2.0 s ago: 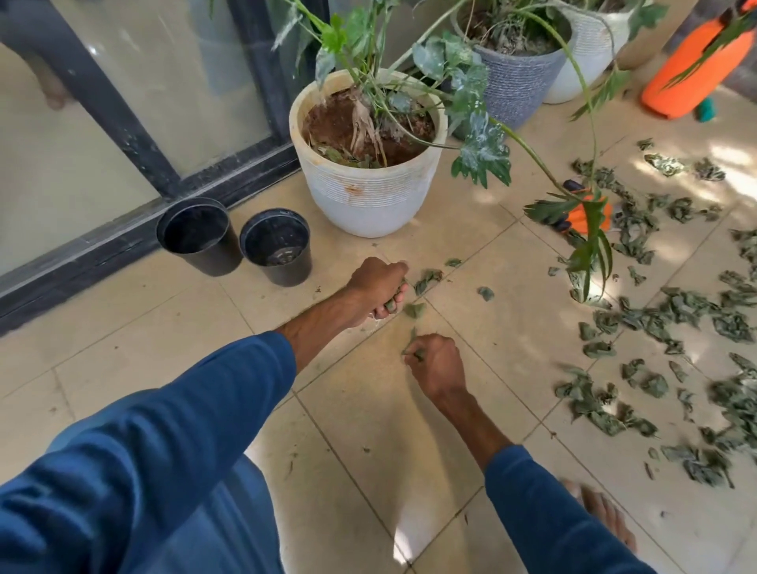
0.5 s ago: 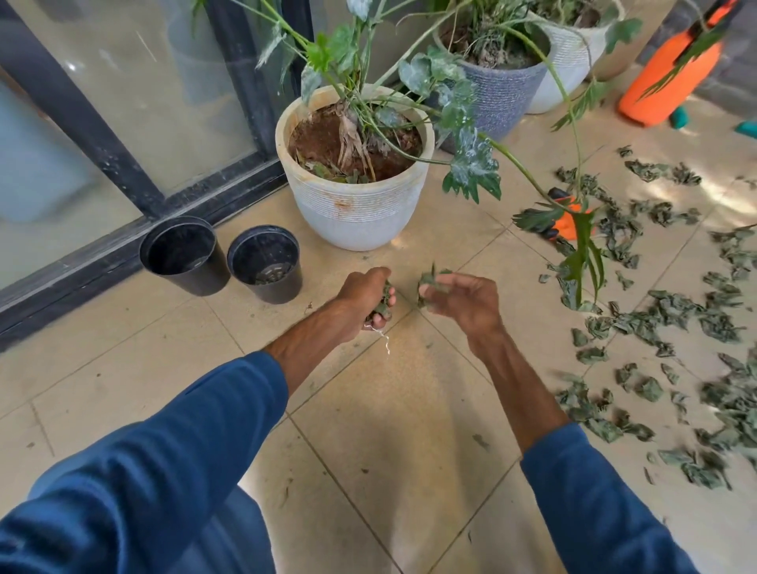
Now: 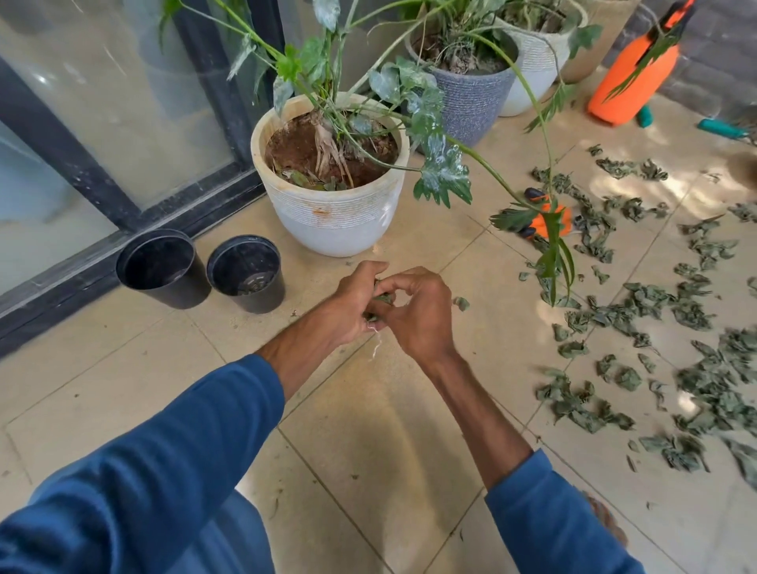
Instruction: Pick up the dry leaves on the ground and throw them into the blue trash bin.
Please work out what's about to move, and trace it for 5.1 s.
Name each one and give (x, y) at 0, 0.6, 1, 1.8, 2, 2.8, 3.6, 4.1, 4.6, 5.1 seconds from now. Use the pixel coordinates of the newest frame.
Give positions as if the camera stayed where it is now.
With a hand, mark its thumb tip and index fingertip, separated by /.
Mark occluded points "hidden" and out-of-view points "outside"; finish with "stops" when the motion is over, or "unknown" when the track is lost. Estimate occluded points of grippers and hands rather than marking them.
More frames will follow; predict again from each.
bunch of dry green leaves: (378, 305) (369, 308) (372, 305) (428, 307) (471, 306) (612, 347) (568, 336) (549, 329) (546, 347) (577, 388)
left hand: (384, 269)/(398, 291) (375, 273)/(374, 293) (378, 271)/(376, 291) (427, 270)/(448, 290) (462, 263)/(470, 282) (620, 320)/(621, 337) (585, 308)/(587, 326) (565, 303)/(567, 321) (564, 321)/(564, 338) (590, 358)/(603, 371)
right hand: (367, 303)/(372, 292) (467, 308)/(458, 308) (426, 279)/(426, 275) (440, 290)/(431, 278) (496, 308)/(473, 287) (598, 532)/(598, 517) (478, 451)/(465, 444) (475, 445)/(463, 444) (566, 394)/(566, 385) (605, 382)/(583, 372)

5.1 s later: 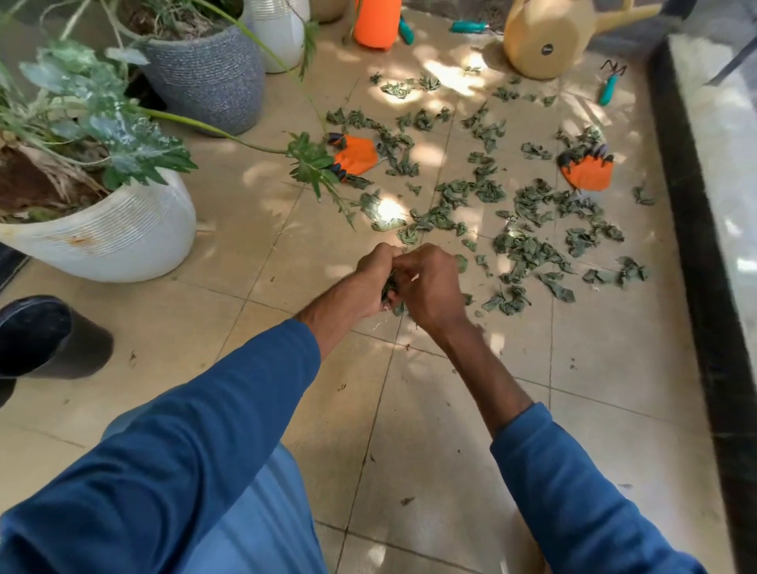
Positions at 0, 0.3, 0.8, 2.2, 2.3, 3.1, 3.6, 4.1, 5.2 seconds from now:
bunch of dry green leaves: (392, 292) (403, 279) (397, 275) (390, 269) (385, 268) (381, 266) (383, 264) (378, 262) (376, 266)
left hand: (398, 263)/(405, 269) (405, 251)/(407, 256) (402, 251)/(401, 258) (396, 242)/(395, 253) (392, 242)/(390, 252) (389, 239)/(385, 249) stops
right hand: (405, 277)/(385, 278) (462, 275)/(456, 264) (487, 328)/(480, 331) (466, 297)/(464, 289) (451, 305)/(455, 289) (430, 315)/(425, 307) (426, 329)/(420, 318) (399, 322)/(391, 316) (434, 305)/(435, 273)

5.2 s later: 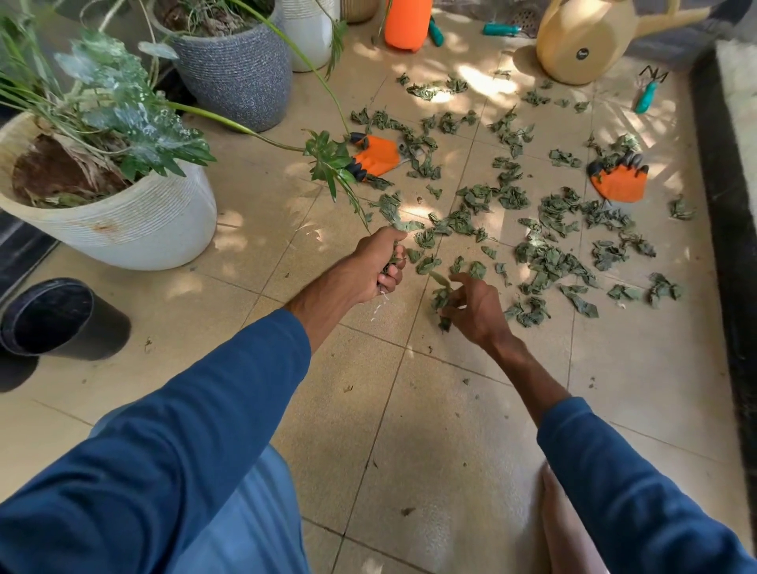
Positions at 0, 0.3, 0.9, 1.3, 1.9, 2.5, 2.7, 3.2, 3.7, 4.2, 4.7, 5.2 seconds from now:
bunch of dry green leaves: (389, 269) (393, 263) (387, 265) (409, 265) (413, 267) (453, 270) (463, 269) (459, 267) (454, 269) (447, 268) stops
left hand: (403, 240)/(397, 251) (405, 238)/(399, 249) (396, 241)/(394, 253) (401, 239)/(426, 253) (441, 220)/(439, 254) (458, 227)/(457, 256) (472, 232)/(470, 251) (475, 234)/(474, 248) (471, 237)/(470, 252) (462, 238)/(461, 254) stops
right hand: (447, 311)/(451, 279) (453, 309)/(452, 298) (436, 311)/(437, 306) (411, 272)/(415, 261) (418, 257)/(411, 263) (471, 265)/(472, 260) (542, 289)/(539, 291) (497, 327)/(498, 323) (496, 336)/(491, 337) (529, 320)/(528, 314) (514, 340)/(511, 341) (527, 331)/(530, 320)

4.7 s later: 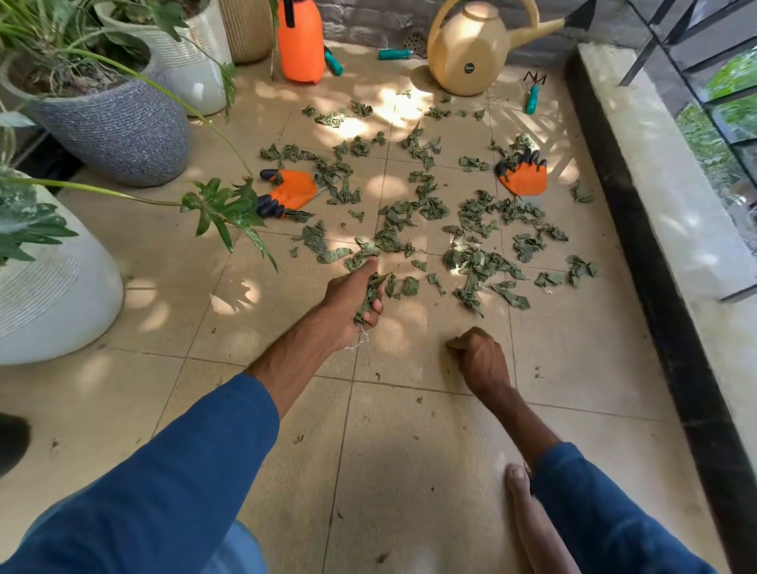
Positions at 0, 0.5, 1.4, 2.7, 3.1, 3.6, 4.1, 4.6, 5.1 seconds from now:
bunch of dry green leaves: (370, 296) (369, 295) (381, 297) (366, 296) (354, 297) (354, 292) (357, 301) (336, 307) (326, 296)
left hand: (379, 264)/(383, 281) (379, 262)/(381, 281) (392, 267)/(392, 284) (375, 258)/(393, 277) (357, 268)/(363, 282) (355, 265)/(359, 287) (359, 281)/(365, 295) (348, 256)/(347, 292) (337, 251)/(330, 284)
right hand: (457, 348)/(454, 349) (467, 336)/(468, 325) (512, 304)/(519, 297) (356, 295)/(367, 287) (358, 302)/(361, 292) (353, 303)/(351, 296) (365, 281)/(367, 272) (355, 294)/(345, 289) (405, 288)/(407, 287)

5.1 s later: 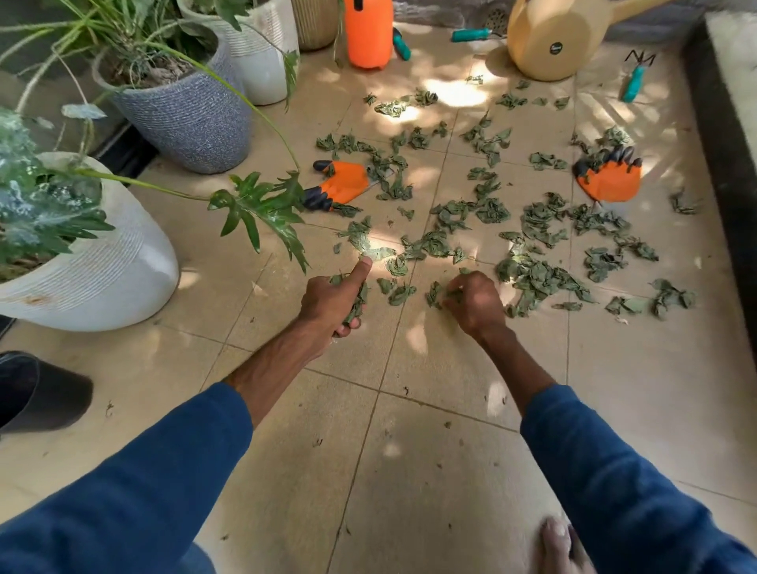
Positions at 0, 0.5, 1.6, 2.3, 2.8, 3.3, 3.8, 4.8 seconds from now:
bunch of dry green leaves: (355, 304) (363, 282) (407, 258) (389, 229) (354, 210) (338, 210) (341, 209) (356, 208)
left hand: (371, 257)/(361, 292) (380, 239)/(369, 273) (427, 209)/(409, 251) (411, 181)/(392, 210) (370, 162)/(361, 186) (351, 167)/(346, 191) (353, 168)/(347, 192) (369, 165)/(363, 186)
right hand: (448, 299)/(450, 298) (452, 293)/(454, 287) (426, 296)/(418, 298) (419, 295)/(417, 287) (387, 295)/(391, 288) (397, 298)/(400, 286) (386, 298)/(378, 293) (403, 292)/(399, 280)

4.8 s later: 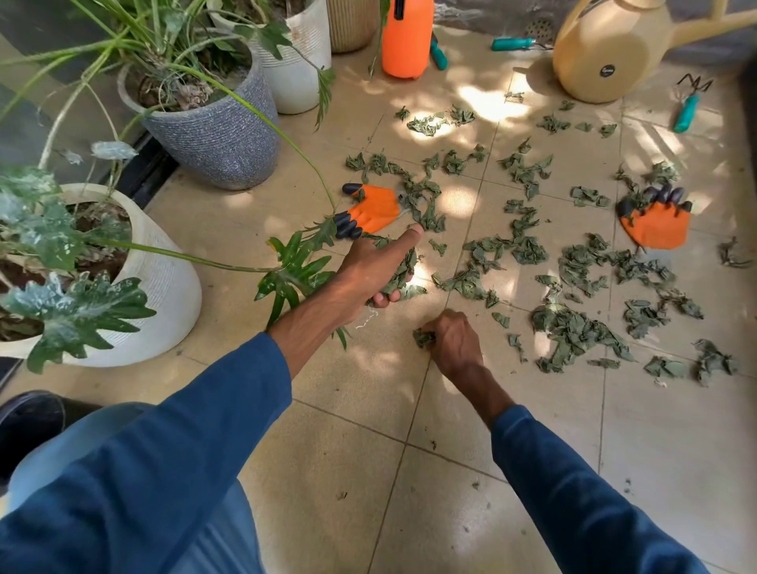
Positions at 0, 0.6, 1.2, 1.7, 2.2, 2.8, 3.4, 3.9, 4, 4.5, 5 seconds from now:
bunch of dry green leaves: (400, 270) (399, 280) (413, 306) (428, 300) (514, 270) (536, 232) (519, 228) (510, 234) stops
left hand: (420, 230)/(407, 243) (418, 237)/(396, 258) (422, 254)/(435, 290) (448, 240)/(459, 279) (521, 242)/(529, 272) (542, 203)/(544, 234) (528, 200)/(526, 227) (517, 205)/(520, 235) (517, 207)/(519, 235) (526, 206)/(526, 236) (519, 206)/(520, 235)
right hand: (433, 336)/(429, 323) (431, 327)/(431, 319) (410, 298)/(424, 276) (441, 305)/(423, 303) (542, 295)/(538, 270) (519, 357)/(514, 341) (508, 322)/(505, 317) (532, 325)/(528, 317) (551, 313)/(548, 306) (520, 344)/(513, 346) (536, 348)/(530, 339)

